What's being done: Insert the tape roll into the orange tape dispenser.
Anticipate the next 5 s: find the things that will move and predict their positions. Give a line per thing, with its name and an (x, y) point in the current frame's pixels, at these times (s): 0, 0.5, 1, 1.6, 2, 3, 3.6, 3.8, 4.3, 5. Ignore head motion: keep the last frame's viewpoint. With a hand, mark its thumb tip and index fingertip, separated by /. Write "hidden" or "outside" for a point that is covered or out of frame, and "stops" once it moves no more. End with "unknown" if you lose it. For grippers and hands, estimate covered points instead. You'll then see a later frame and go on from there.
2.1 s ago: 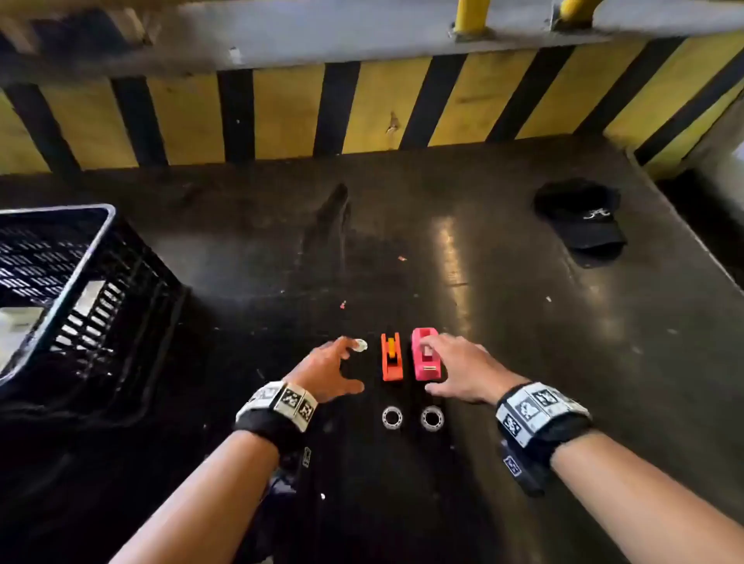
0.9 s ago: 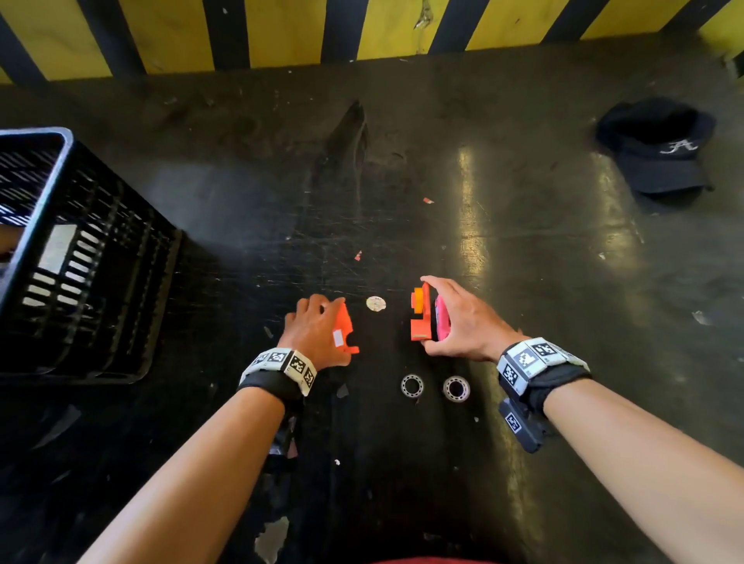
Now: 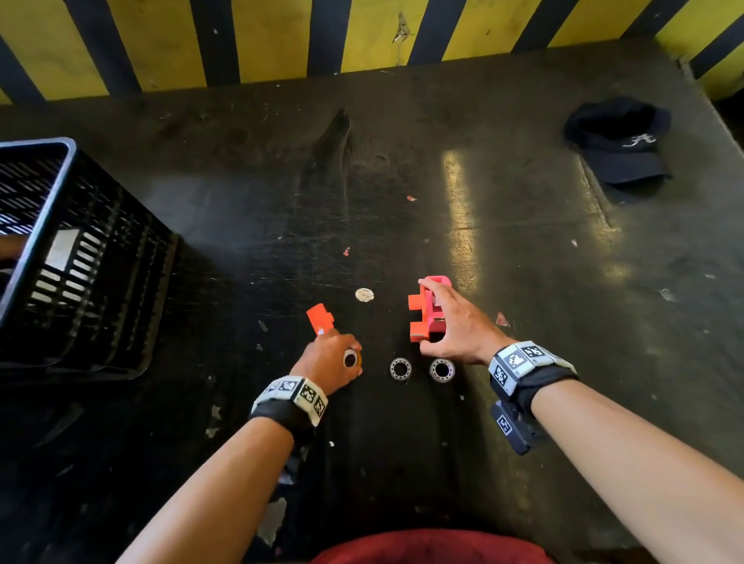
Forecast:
orange tape dispenser body: (421, 316) (426, 326) (420, 325) (403, 320) (396, 299) (418, 298) (412, 294) stops
orange dispenser side cover: (320, 320) (320, 320) (320, 320) (320, 320) (322, 326) (397, 291) (400, 290) (397, 292) (394, 296) (398, 298)
yellowish tape roll: (350, 358) (348, 366) (346, 373) stops
white tape roll with bearing-like core: (400, 369) (400, 369) (402, 308) (402, 301) (394, 284) (413, 279) (410, 277) (408, 276) (404, 280) (407, 283)
left hand: (359, 370)/(358, 347) (395, 378)/(410, 346) (397, 314)/(399, 298) (397, 309)/(394, 287) (324, 357)/(325, 295) (398, 314)/(393, 270) (401, 313)/(399, 265) (394, 280)/(395, 251) (403, 281)/(405, 270) (405, 318)/(409, 309)
right hand: (420, 347)/(422, 282) (426, 357)/(426, 290) (419, 352)/(420, 288) (403, 346)/(401, 292) (396, 324)/(394, 276) (418, 318)/(411, 272) (415, 318)/(409, 268) (414, 319)/(407, 267) (407, 324)/(410, 262) (413, 324)/(413, 272)

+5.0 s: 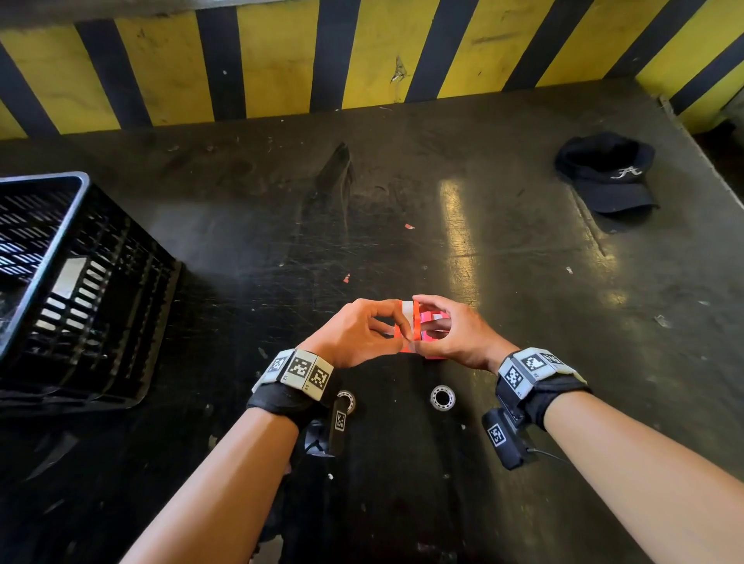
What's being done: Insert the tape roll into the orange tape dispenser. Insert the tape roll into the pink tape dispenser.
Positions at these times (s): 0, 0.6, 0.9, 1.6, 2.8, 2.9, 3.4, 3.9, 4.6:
orange tape dispenser body: (410, 327) (407, 328) (405, 329) (395, 316) hidden hidden (406, 325) stops
white tape roll with bearing-like core: hidden hidden hidden hidden (441, 316) (443, 314) (433, 305) (411, 312) (407, 328)
left hand: (404, 347)/(409, 337) (405, 340)/(405, 301) (401, 354)/(402, 293) (398, 353)/(389, 282) (431, 328)/(430, 300) (439, 327)/(440, 297) (435, 317)/(435, 295) (412, 327)/(410, 303) (405, 342)/(402, 320)
right hand: (413, 351)/(412, 299) (410, 353)/(410, 299) (413, 356)/(409, 304) (399, 351)/(400, 295) (441, 355)/(442, 296) (442, 351)/(444, 292) (442, 356)/(441, 300) (430, 315)/(430, 309) (427, 330)/(431, 329)

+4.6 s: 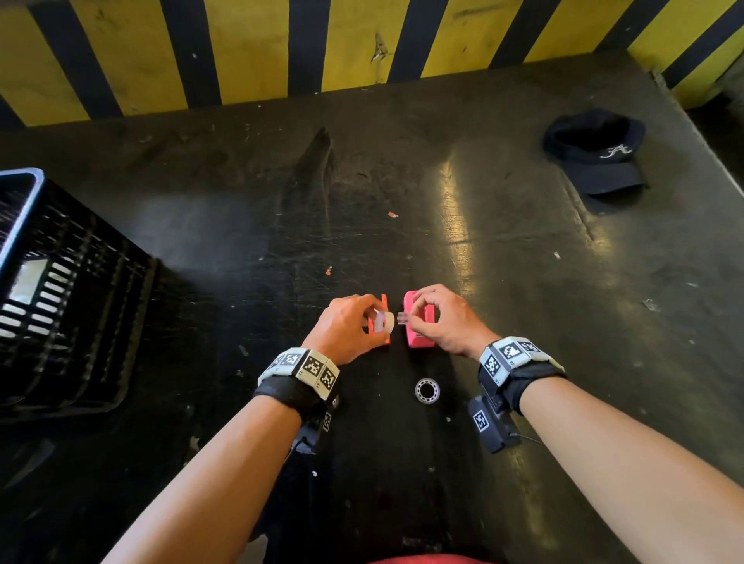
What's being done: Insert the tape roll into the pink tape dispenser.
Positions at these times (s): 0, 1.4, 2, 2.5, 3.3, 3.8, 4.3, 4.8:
white tape roll with bearing-like core: (427, 391) (427, 353) (420, 355) (419, 353) (406, 314) (414, 304) stops
white tape roll with bearing-like core: (387, 322) (369, 399) stops
small clear plastic spindle: (402, 317) (441, 357) (427, 355) hidden hidden hidden hidden hidden
left hand: (386, 336)/(383, 314) (426, 350)/(425, 343) (414, 381)/(421, 343) (416, 373)/(417, 340) (403, 329)/(405, 305) (414, 315)/(411, 292) stops
right hand: (409, 324)/(413, 322) (446, 361)/(449, 361) (418, 361)/(423, 354) (424, 361)/(425, 355) (427, 358)/(427, 287) (420, 348)/(422, 284) (417, 347)/(421, 282) (418, 346)/(418, 288)

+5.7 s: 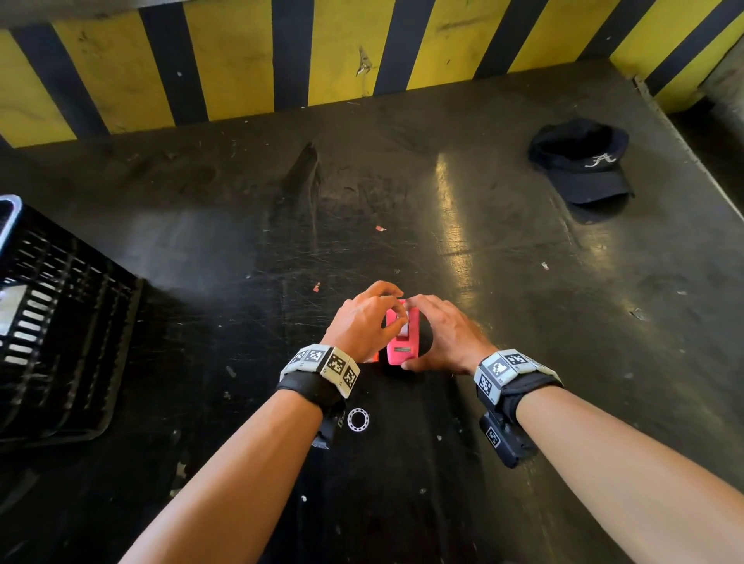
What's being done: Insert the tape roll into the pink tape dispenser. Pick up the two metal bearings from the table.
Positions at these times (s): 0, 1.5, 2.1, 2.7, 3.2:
yellowish tape roll: hidden hidden (315, 418) (312, 422) (285, 355)
white tape roll with bearing-like core: (358, 420) (358, 420) (358, 420) (358, 419) (321, 350)
left hand: (406, 319)/(401, 319) (405, 357)/(393, 297) (350, 365)/(343, 311) (319, 438)/(323, 399) (295, 361)/(292, 338)
right hand: (405, 370)/(405, 309) (399, 367)/(400, 307) (416, 365)/(410, 312) (366, 441)/(347, 406) (324, 358)/(316, 337)

